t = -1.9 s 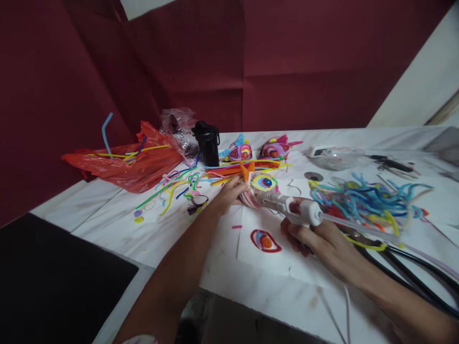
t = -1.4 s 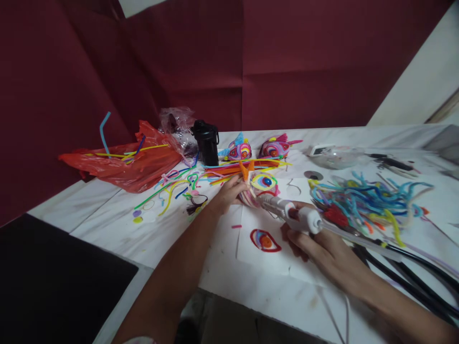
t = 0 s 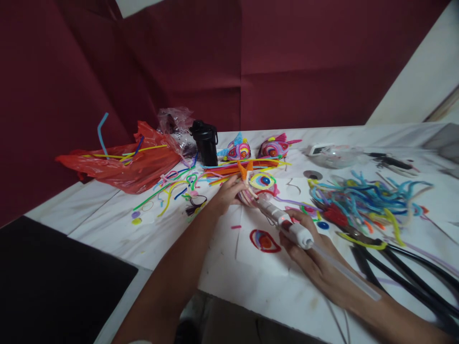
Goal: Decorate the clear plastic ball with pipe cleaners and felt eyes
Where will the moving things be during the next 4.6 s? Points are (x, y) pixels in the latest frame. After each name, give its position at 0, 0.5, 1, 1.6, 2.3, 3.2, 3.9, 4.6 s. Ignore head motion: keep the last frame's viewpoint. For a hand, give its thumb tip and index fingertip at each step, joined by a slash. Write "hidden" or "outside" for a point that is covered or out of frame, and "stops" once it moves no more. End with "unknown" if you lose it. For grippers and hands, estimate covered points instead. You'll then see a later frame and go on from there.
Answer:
white hot glue gun: (285, 224) (285, 227) (292, 252) (300, 255) (309, 258) stops
right hand: (288, 241)/(280, 216) (289, 244)/(279, 218) (313, 266)/(294, 234) unknown

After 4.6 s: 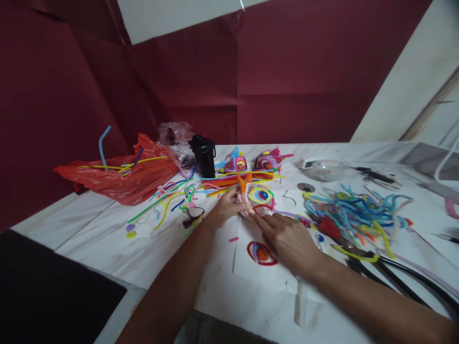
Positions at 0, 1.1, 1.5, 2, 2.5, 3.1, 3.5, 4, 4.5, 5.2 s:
left hand: (250, 207)/(247, 189) (251, 204)/(245, 195) (253, 206)/(246, 194) (253, 207)/(247, 194) (256, 210)/(250, 190) (256, 210)/(249, 188) (258, 213)/(252, 189) (257, 211)/(251, 189) (259, 211)/(252, 190) (250, 207)/(247, 191)
right hand: (267, 228)/(252, 215) (271, 207)/(279, 202) (269, 207)/(279, 202) (270, 207)/(279, 202) (262, 202)/(279, 194) (262, 203)/(279, 193) (263, 206)/(277, 197) (263, 207)/(279, 194) (262, 206)/(279, 194) (281, 208)/(286, 197)

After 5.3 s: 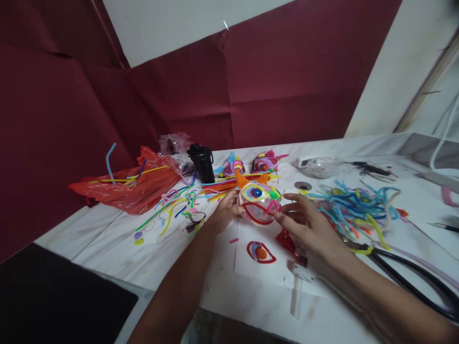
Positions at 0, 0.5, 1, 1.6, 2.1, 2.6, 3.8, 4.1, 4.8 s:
left hand: (245, 209)/(244, 194) (246, 209)/(245, 198) (253, 211)/(245, 199) (251, 202)/(246, 200) (252, 204)/(243, 199) (250, 204)/(244, 195) (241, 211)/(236, 199) (244, 215)/(239, 202) (245, 221)/(240, 202)
right hand: (275, 212)/(279, 199) (290, 221)/(286, 214) (278, 220)/(274, 211) (276, 218)/(274, 209) (284, 219)/(280, 210) (337, 253)/(328, 247) (268, 219)/(272, 199) (272, 220)/(276, 195) (285, 221)/(278, 201)

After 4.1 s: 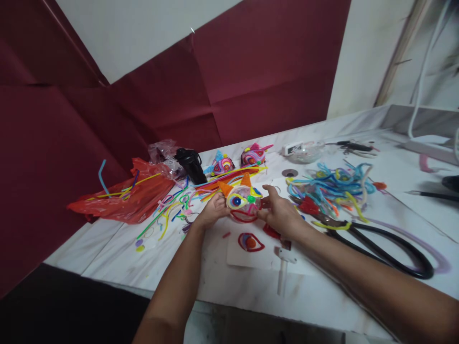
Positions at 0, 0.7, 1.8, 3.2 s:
left hand: (231, 211)/(228, 198) (233, 216)/(229, 199) (234, 216)/(235, 199) (243, 223)/(240, 197)
right hand: (258, 211)/(261, 187) (268, 211)/(261, 193) (266, 211)/(261, 197) (270, 211)/(261, 196)

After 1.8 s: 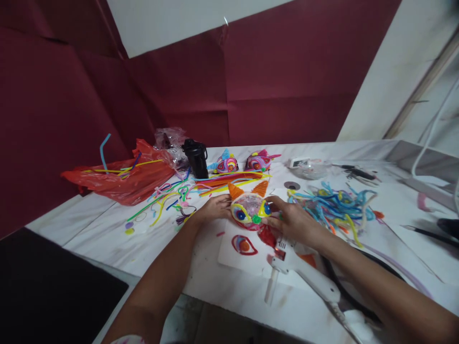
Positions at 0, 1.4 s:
left hand: (233, 216)/(235, 200) (240, 224)/(240, 198)

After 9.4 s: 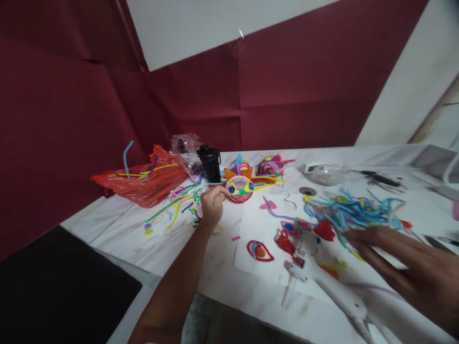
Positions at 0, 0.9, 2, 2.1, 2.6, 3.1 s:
light purple pipe cleaner: (274, 214) (271, 199) (251, 197) (248, 200) (240, 190) (238, 183)
left hand: (220, 195)/(230, 198) (234, 206)/(244, 203) (239, 203)/(244, 214) (239, 204)/(242, 215) (216, 193)/(220, 191) (222, 192)/(222, 188)
right hand: (359, 245)/(350, 238) (283, 204)/(282, 211) (257, 199)/(252, 191) (253, 200)/(249, 201) (251, 186)/(259, 193) (248, 182)/(259, 186)

